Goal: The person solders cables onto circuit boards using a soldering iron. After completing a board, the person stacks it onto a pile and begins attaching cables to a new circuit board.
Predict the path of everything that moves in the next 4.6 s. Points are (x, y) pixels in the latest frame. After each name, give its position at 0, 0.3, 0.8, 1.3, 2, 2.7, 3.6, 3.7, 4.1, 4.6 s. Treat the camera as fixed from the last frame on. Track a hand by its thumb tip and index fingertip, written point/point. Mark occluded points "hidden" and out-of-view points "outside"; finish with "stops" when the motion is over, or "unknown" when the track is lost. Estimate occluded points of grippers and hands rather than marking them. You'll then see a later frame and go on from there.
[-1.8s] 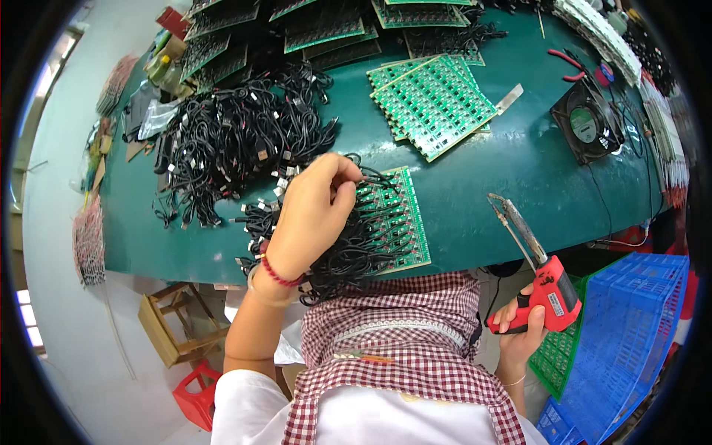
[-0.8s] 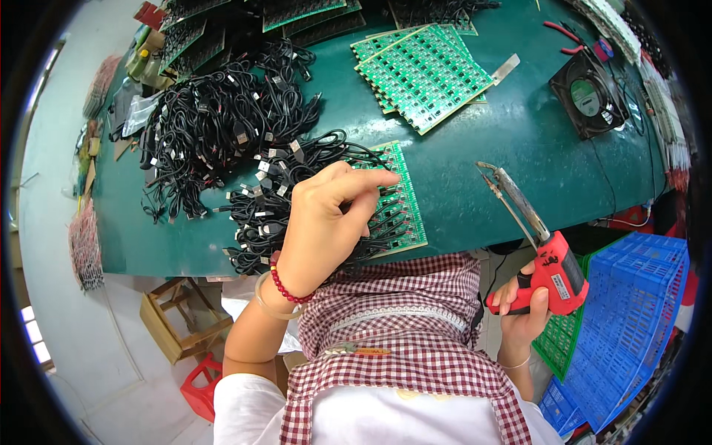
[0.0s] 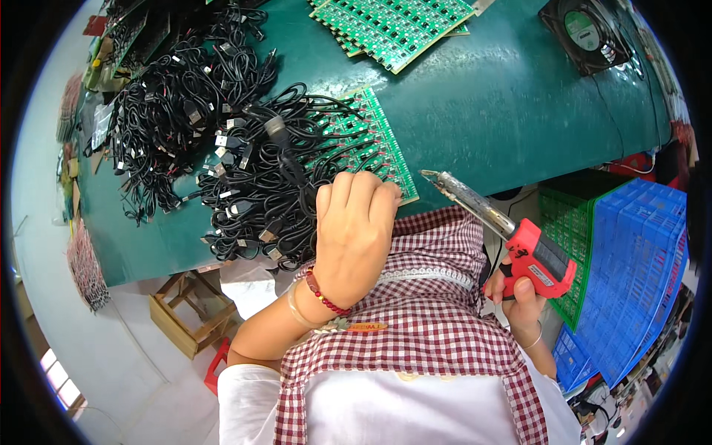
red soldering gun: (530, 251) (518, 258) (510, 261) (517, 264) (511, 270) (516, 271) (567, 238) (568, 238) (590, 235) (594, 226)
green circuit board with many black cables: (343, 159) (343, 159) (343, 159) (343, 159) (343, 159) (343, 159) (343, 159) (337, 155) (326, 234) (161, 265)
black USB cable: (294, 165) (308, 170) (310, 170) (310, 171) (317, 160) (317, 158) hidden hidden hidden hidden
left hand: (389, 202)/(392, 194) (391, 201)/(392, 194) (388, 202)/(389, 196) (386, 204)/(387, 197) (389, 201)/(390, 195) (391, 197)/(391, 194) (393, 187)/(354, 157) (406, 174)/(363, 139) (385, 265)/(378, 227) (136, 281)/(126, 210)
right hand: (524, 282)/(506, 256) (509, 290)/(494, 266) (497, 293)/(486, 280) (503, 297)/(492, 269) (497, 300)/(484, 287) (501, 301)/(488, 280) (557, 262)/(539, 237) (560, 262)/(541, 237) (582, 252)/(564, 229) (586, 246)/(569, 223)

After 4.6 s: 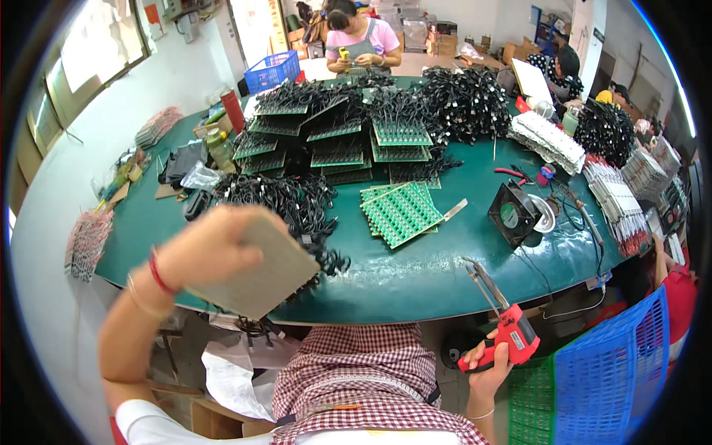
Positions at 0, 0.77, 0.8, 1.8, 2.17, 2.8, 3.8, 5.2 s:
red soldering gun: (513, 330) (542, 317) (542, 316) (543, 318) (544, 301) (473, 293) (457, 295) (460, 295)
green circuit board with many black cables: (258, 267) (381, 109) (383, 108) stops
green circuit board panel: (403, 212) (403, 212) (403, 212) (403, 212) (401, 207) (377, 286) (382, 299) (380, 295)
small bunch of black USB cables: hidden hidden hidden hidden hidden (314, 210) (327, 228) (324, 225)
left hand: (260, 256)/(283, 230) (405, 114)/(406, 104) (409, 114)/(410, 104) (426, 200)/(426, 157) (409, 242)/(406, 207) (360, 280)/(361, 248) (335, 191)/(328, 181) (263, 297)/(281, 274)
right hand: (507, 343)/(494, 335) (536, 326)/(523, 322) (537, 325)/(524, 321) (539, 328)/(526, 318) (540, 314)/(523, 301) (468, 306)/(454, 299) (448, 308)/(438, 301) (453, 310)/(442, 303)

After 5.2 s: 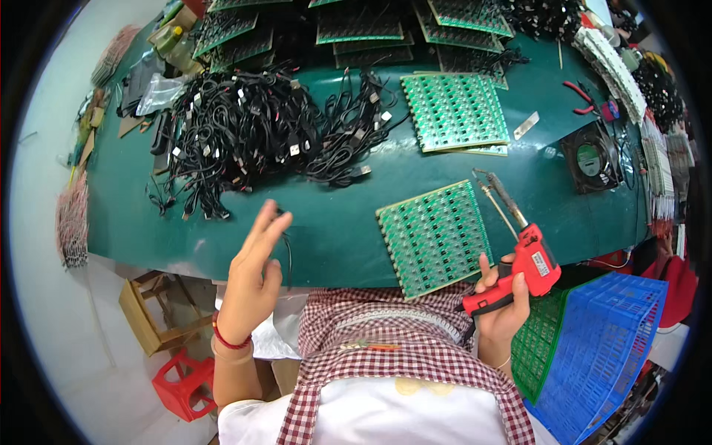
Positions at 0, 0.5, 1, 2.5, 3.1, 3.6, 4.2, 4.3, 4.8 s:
red soldering gun: (533, 256) (537, 266) (541, 264) (500, 272) (472, 277) (488, 280) (478, 286) stops
black USB cable: (280, 231) (288, 247) hidden (315, 230) stops
left hand: (277, 262)/(297, 226) (316, 263)/(318, 257) (394, 207)/(394, 200) (375, 211)/(375, 206) stops
right hand: (523, 275)/(509, 258) (526, 282)/(512, 263) (528, 280)/(514, 260) (489, 298)/(478, 279) (458, 300)/(452, 302) (467, 306)/(466, 283) (458, 312)/(458, 288) (457, 312)/(457, 290) (454, 312)/(453, 298)

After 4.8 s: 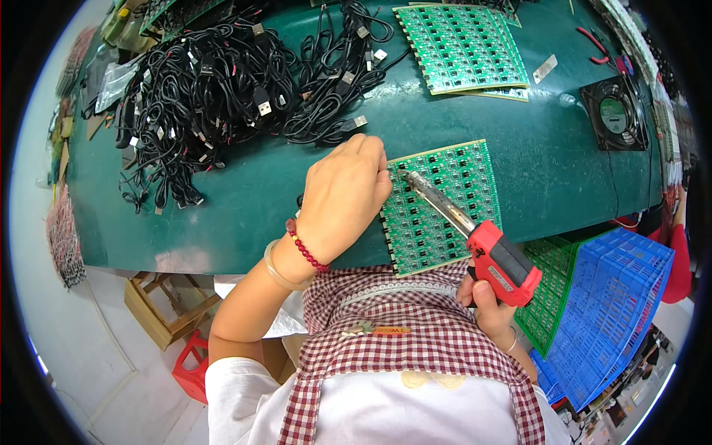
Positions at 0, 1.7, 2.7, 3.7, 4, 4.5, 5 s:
red soldering gun: (497, 255) (676, 315) (625, 237) (591, 215) (594, 222) (590, 214) (587, 223)
black USB cable: (301, 202) (326, 205) stops
black USB cable: hidden hidden hidden (287, 181) (273, 192) (269, 205) (278, 214)
left hand: (378, 171)/(372, 165) (389, 29)/(369, 3) (310, 62)/(333, 15) (292, 189)/(288, 169) (265, 190)/(274, 179) (295, 187)/(295, 171) (280, 174)/(294, 179)

